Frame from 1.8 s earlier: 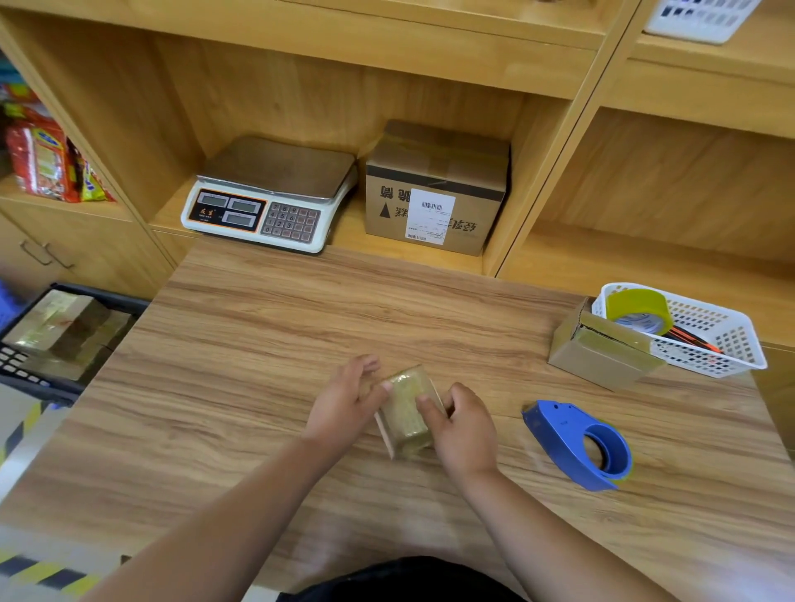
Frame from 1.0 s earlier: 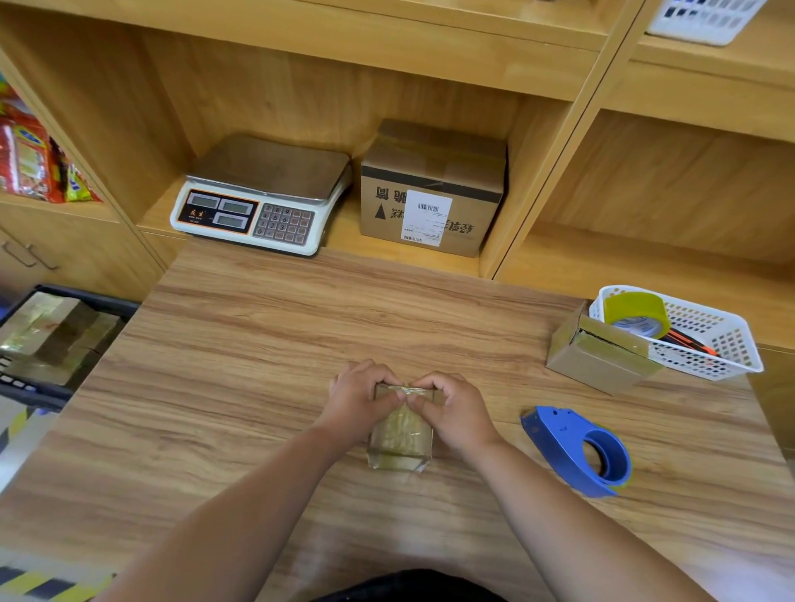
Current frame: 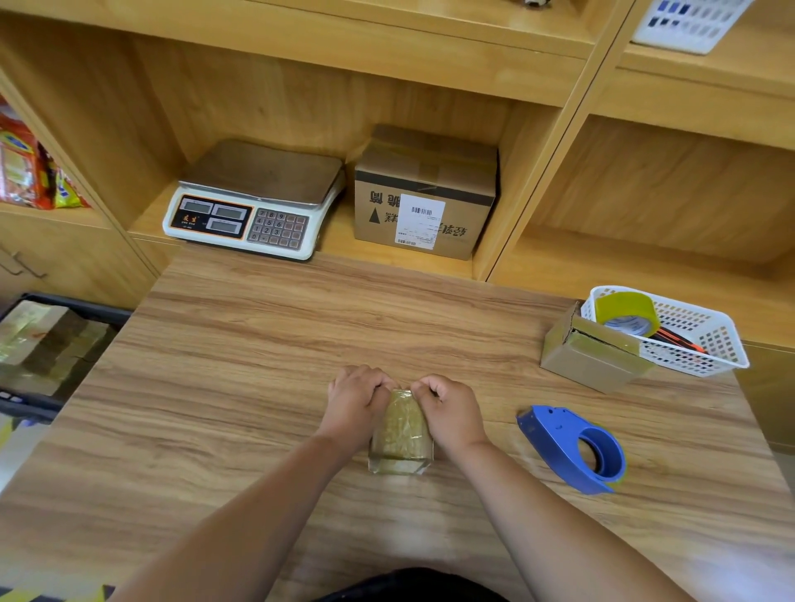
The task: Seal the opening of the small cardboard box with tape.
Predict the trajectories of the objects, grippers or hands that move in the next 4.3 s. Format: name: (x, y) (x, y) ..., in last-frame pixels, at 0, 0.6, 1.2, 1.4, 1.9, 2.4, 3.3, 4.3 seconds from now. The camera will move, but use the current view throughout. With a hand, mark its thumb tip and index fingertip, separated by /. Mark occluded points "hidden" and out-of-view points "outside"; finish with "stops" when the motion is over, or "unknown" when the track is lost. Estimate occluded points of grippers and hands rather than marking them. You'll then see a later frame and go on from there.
small taped cardboard box with shipping label: (400, 432) (412, 423) (408, 403) stops
left hand: (387, 382)/(397, 390) (399, 380)/(395, 378) (400, 424)/(375, 354) (407, 431)/(406, 338) (411, 405)/(421, 354) (425, 367)/(422, 354) (401, 347)/(413, 355) (401, 346)/(412, 357)
right hand: (413, 383)/(408, 396) (436, 383)/(426, 385) (393, 427)/(450, 362) (394, 430)/(451, 356) (408, 393)/(427, 367) (424, 363)/(439, 373) (410, 365)/(433, 369) (389, 424)/(451, 354)

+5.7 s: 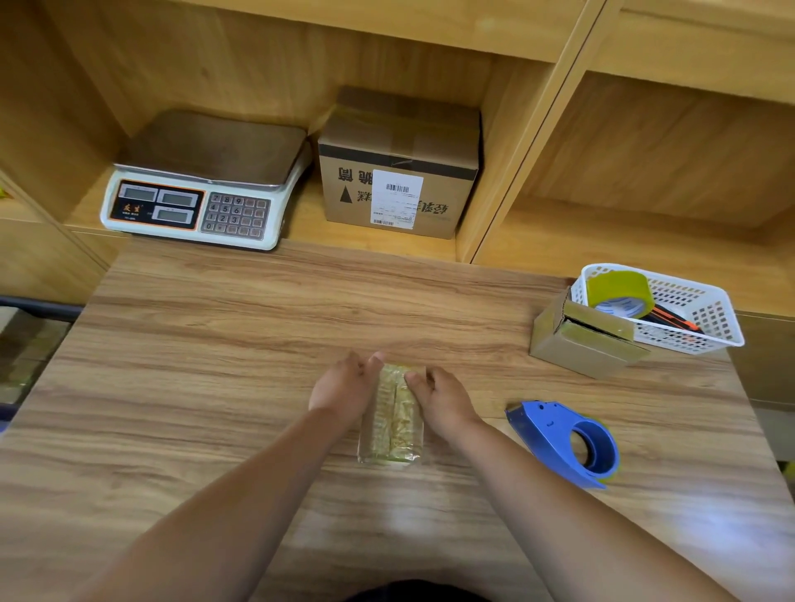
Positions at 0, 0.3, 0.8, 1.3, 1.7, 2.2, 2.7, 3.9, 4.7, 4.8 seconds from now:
small taped cardboard box with shipping label: (391, 415) (399, 398) (400, 412) (399, 414) (399, 417) (399, 424) (398, 428) (400, 432) (405, 433) (404, 424)
left hand: (378, 351)/(369, 370) (387, 350)/(382, 350) (399, 442)/(384, 356) (404, 432)/(395, 371) (402, 423)/(397, 380) (388, 386)/(359, 404) (392, 403)/(391, 372) (378, 388)/(388, 400) (385, 402)/(387, 387) (384, 404)/(393, 398)
right hand: (405, 370)/(414, 380) (408, 364)/(422, 340) (395, 441)/(421, 351) (398, 424)/(408, 368) (395, 428)/(415, 352) (420, 408)/(411, 381) (391, 406)/(403, 391) (429, 399)/(418, 382) (443, 401)/(436, 418) (440, 402)/(430, 409)

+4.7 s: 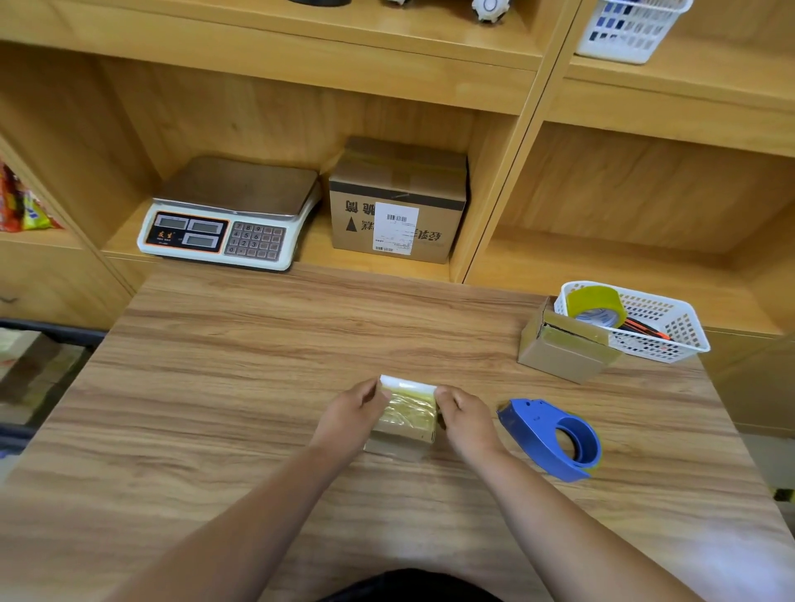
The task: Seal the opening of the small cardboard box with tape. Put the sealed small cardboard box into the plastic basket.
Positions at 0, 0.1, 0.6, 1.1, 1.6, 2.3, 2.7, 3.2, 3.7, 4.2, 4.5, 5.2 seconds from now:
small taped cardboard box with shipping label: (404, 417) (402, 407) (400, 404) (399, 404) (425, 444) (347, 477) outside outside outside outside outside (39, 369)
left hand: (386, 388)/(388, 378) (385, 389)/(393, 384) (378, 427)/(386, 415) (372, 421)/(388, 417) (409, 483)/(420, 456) (339, 549)/(305, 515) outside outside outside outside outside outside/(10, 354)
right hand: (437, 389)/(431, 402) (434, 389)/(425, 393) (420, 426)/(423, 406) (416, 424)/(411, 422) (463, 455)/(471, 437) (400, 497)/(385, 461) outside/(137, 586) outside outside outside outside (20, 375)/(25, 361)

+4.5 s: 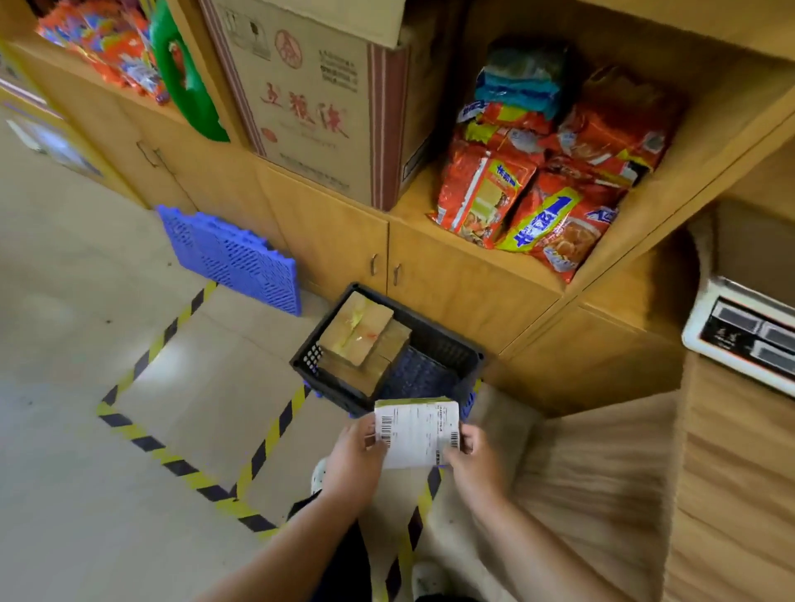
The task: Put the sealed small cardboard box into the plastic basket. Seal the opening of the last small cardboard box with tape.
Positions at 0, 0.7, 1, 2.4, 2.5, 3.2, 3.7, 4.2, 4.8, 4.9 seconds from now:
small taped cardboard box with shipping label: (416, 432) (418, 368) (423, 367) (418, 363) (418, 363) (418, 363) (418, 363) (418, 363) hidden hidden
left hand: (378, 440)/(387, 417) (399, 363)/(405, 349) (410, 367)/(411, 356) (400, 327)/(408, 322) (403, 320)/(413, 315) (519, 399)/(532, 386) outside outside outside outside
right hand: (441, 442)/(448, 431) (419, 378)/(426, 367) (422, 374)/(427, 367) (426, 348)/(431, 339) (433, 338)/(438, 333) (579, 443)/(583, 421) outside outside outside outside

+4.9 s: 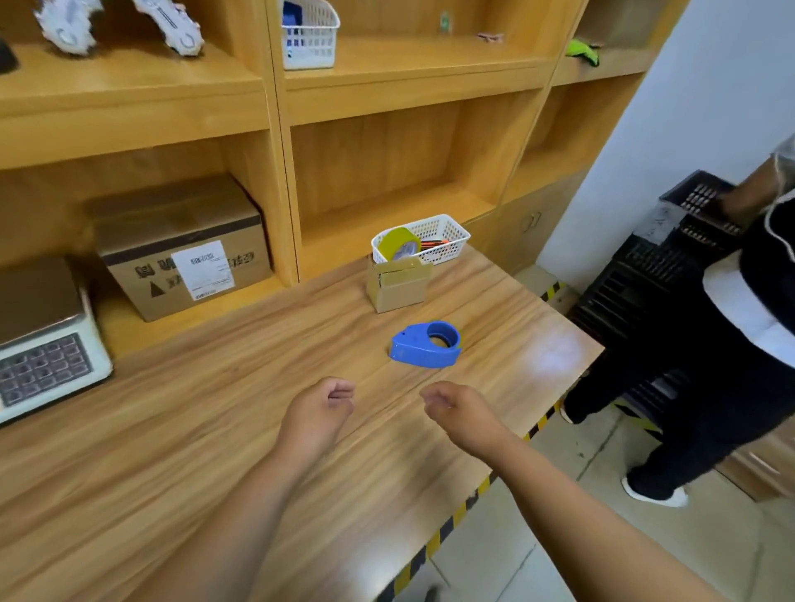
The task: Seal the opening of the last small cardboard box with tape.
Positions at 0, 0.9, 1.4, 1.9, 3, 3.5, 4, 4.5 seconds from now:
small cardboard box with dark contents: (397, 283) (400, 275) (386, 294) (342, 390) (344, 405) (353, 401) (352, 401) (347, 403)
left hand: (347, 404)/(356, 390) (382, 316)/(387, 305) (354, 334)/(358, 326) (308, 388)/(288, 377) (348, 407)/(328, 423) (329, 407)/(353, 370) (340, 424)/(344, 398) (318, 428)/(327, 415)
right hand: (428, 403)/(418, 394) (427, 264)/(415, 250) (405, 274)/(391, 274) (372, 361)/(358, 364) (383, 401)/(368, 398) (375, 418)/(375, 404) (378, 415)/(379, 402) (372, 401)/(363, 388)

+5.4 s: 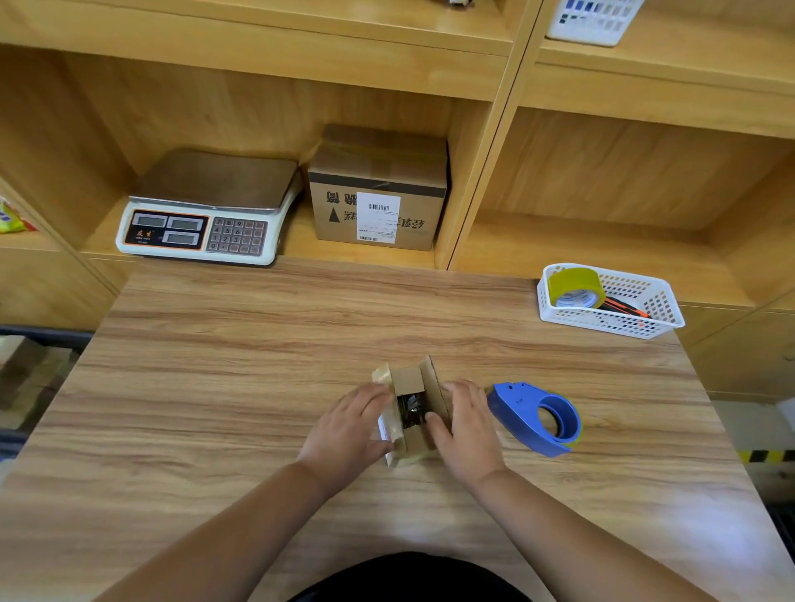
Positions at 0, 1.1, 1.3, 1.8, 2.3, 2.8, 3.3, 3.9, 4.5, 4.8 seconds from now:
small cardboard box with dark contents: (411, 412) (399, 416) (400, 419) (401, 426) (408, 426) (405, 422) (405, 422) (401, 424) stops
blue tape dispenser: (535, 417) (535, 417) (535, 417) (535, 417) (530, 411) (530, 410) (494, 384) (460, 397) stops
left hand: (393, 438)/(391, 383) (400, 439)/(404, 398) (398, 444)/(407, 396) (379, 431)/(394, 413) (394, 481)/(387, 446) (386, 435)/(399, 401) (370, 436)/(397, 391) (374, 435)/(396, 396) (398, 387)/(414, 373) (397, 372)/(402, 369)
right hand: (429, 415)/(441, 386) (413, 464)/(418, 427) (415, 445)/(411, 404) (420, 443)/(414, 412) (520, 437)/(530, 400) (541, 428)/(541, 416) (529, 390)/(511, 387) (485, 387)/(476, 396) stops

